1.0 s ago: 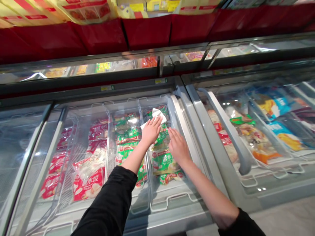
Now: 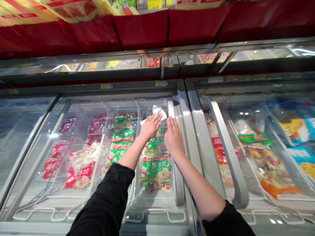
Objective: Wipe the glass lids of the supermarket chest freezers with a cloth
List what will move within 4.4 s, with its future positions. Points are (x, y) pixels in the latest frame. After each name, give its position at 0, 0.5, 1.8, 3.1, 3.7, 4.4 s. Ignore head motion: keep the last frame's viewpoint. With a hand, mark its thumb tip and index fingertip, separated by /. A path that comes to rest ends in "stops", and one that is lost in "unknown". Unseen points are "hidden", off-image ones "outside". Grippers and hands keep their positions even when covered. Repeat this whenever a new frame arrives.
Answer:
white cloth: (157, 113) (158, 146) (159, 217) (190, 202) (184, 154) (175, 105)
left hand: (160, 124)/(163, 116) (157, 158)/(164, 150) (151, 234)/(162, 222) (187, 224)/(203, 217) (183, 170)/(192, 158) (177, 116)/(180, 107)
right hand: (170, 131)/(168, 119) (172, 132)/(169, 119) (173, 183)/(171, 167) (207, 215)/(206, 197) (194, 156)/(191, 143) (196, 152)/(192, 139)

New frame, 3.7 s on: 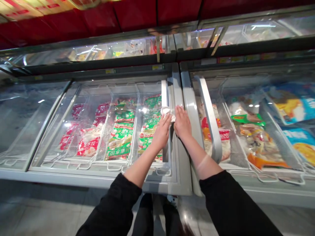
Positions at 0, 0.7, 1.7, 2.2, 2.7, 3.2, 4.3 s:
white cloth: (167, 113) (165, 79) (173, 101) (174, 147) (163, 184) (179, 152) (186, 107)
left hand: (167, 127)/(173, 116) (166, 89)/(170, 80) (176, 109)/(180, 101) (181, 165)/(185, 150) (170, 195)/(181, 176) (175, 155)/(180, 141) (173, 96)/(172, 86)
right hand: (177, 119)/(176, 108) (179, 115)/(176, 102) (183, 113)/(181, 104) (193, 127)/(189, 119) (190, 144)/(184, 131) (186, 156)/(183, 144) (181, 118)/(180, 108)

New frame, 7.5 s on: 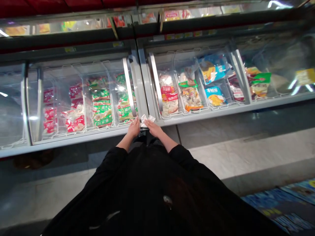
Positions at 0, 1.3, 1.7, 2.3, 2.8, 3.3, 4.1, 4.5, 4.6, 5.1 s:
white cloth: (147, 121) (164, 117) (165, 113) (166, 116) (171, 116) (190, 116) (156, 113) (157, 114) (157, 116) (166, 112)
left hand: (139, 127)/(141, 119) (154, 123)/(157, 115) (152, 122)/(158, 114) (159, 122)/(161, 115) (168, 126)/(168, 119) (167, 126)/(167, 119) (146, 122)/(145, 114) (150, 116)/(151, 108) (150, 113)/(152, 106) (153, 111)/(153, 104)
right hand: (153, 130)/(146, 123) (168, 127)/(163, 118) (166, 124)/(163, 114) (171, 124)/(163, 118) (176, 126)/(169, 119) (191, 126)/(185, 118) (157, 122)/(153, 114) (154, 123)/(152, 116) (155, 124)/(154, 116) (165, 118)/(165, 110)

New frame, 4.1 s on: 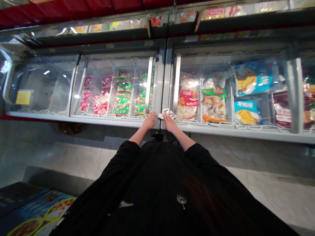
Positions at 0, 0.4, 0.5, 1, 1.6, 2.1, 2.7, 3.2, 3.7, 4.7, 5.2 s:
white cloth: (167, 115) (168, 116) (167, 117) (178, 116) (183, 110) (184, 99) (186, 87) (189, 81) (192, 79) (188, 72) (186, 67)
left hand: (155, 121)/(156, 113) (160, 116)/(164, 109) (161, 113)/(164, 107) (164, 112)/(166, 105) (176, 114)/(176, 106) (175, 102)/(177, 94) (178, 91)/(182, 82) (178, 89)/(181, 82) (182, 73)/(183, 65) (180, 66)/(182, 53) (181, 65)/(182, 53)
right hand: (165, 124)/(163, 115) (163, 124)/(163, 116) (164, 125)/(164, 117) (175, 122)/(177, 114) (183, 116)/(181, 108) (183, 106)/(181, 100) (184, 94)/(183, 88) (188, 86)/(187, 80) (190, 85)/(189, 80) (191, 78)/(186, 72) (190, 73)/(184, 67)

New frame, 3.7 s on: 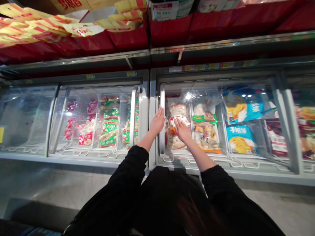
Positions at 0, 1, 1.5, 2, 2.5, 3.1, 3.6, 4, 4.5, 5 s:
white cloth: (178, 121) (173, 111) (171, 105) (169, 104) (172, 102) (178, 103) (188, 91) (192, 89) (195, 91) (193, 102)
left hand: (165, 118)/(166, 108) (163, 106)/(164, 95) (164, 106)/(164, 94) (164, 106)/(164, 95) (165, 106)/(165, 95) (169, 107)/(174, 98) stops
right hand: (176, 127)/(175, 120) (177, 118)/(171, 112) (176, 112)/(168, 106) (170, 113)/(164, 106) (174, 110)/(168, 103) (180, 111)/(174, 104) (188, 99)/(183, 92) (192, 97)/(189, 89) (195, 99)/(191, 90) (195, 111)/(189, 102)

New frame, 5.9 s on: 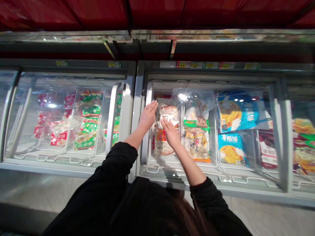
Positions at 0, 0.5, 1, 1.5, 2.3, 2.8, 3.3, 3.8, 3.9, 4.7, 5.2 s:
white cloth: (167, 122) (157, 140) (140, 108) (143, 93) (138, 164) (139, 190) (157, 193) (155, 192) (153, 190) (177, 191) (185, 188)
left hand: (154, 113)/(159, 104) (141, 126)/(144, 115) (132, 133)/(130, 122) (130, 124)/(129, 112) (130, 169)/(133, 157) (138, 194)/(141, 182) (157, 199)/(159, 186) (161, 202)/(164, 189) (161, 201)/(166, 189) (177, 197)/(184, 196) (184, 197)/(192, 199)
right hand: (169, 131)/(161, 121) (163, 153)/(153, 143) (147, 115)/(138, 106) (147, 100)/(144, 91) (142, 174)/(135, 165) (142, 195)/(140, 191) (187, 199)/(181, 191) (194, 195)/(188, 189) (193, 194)/(188, 189) (205, 191)/(198, 186) (213, 190)/(206, 184)

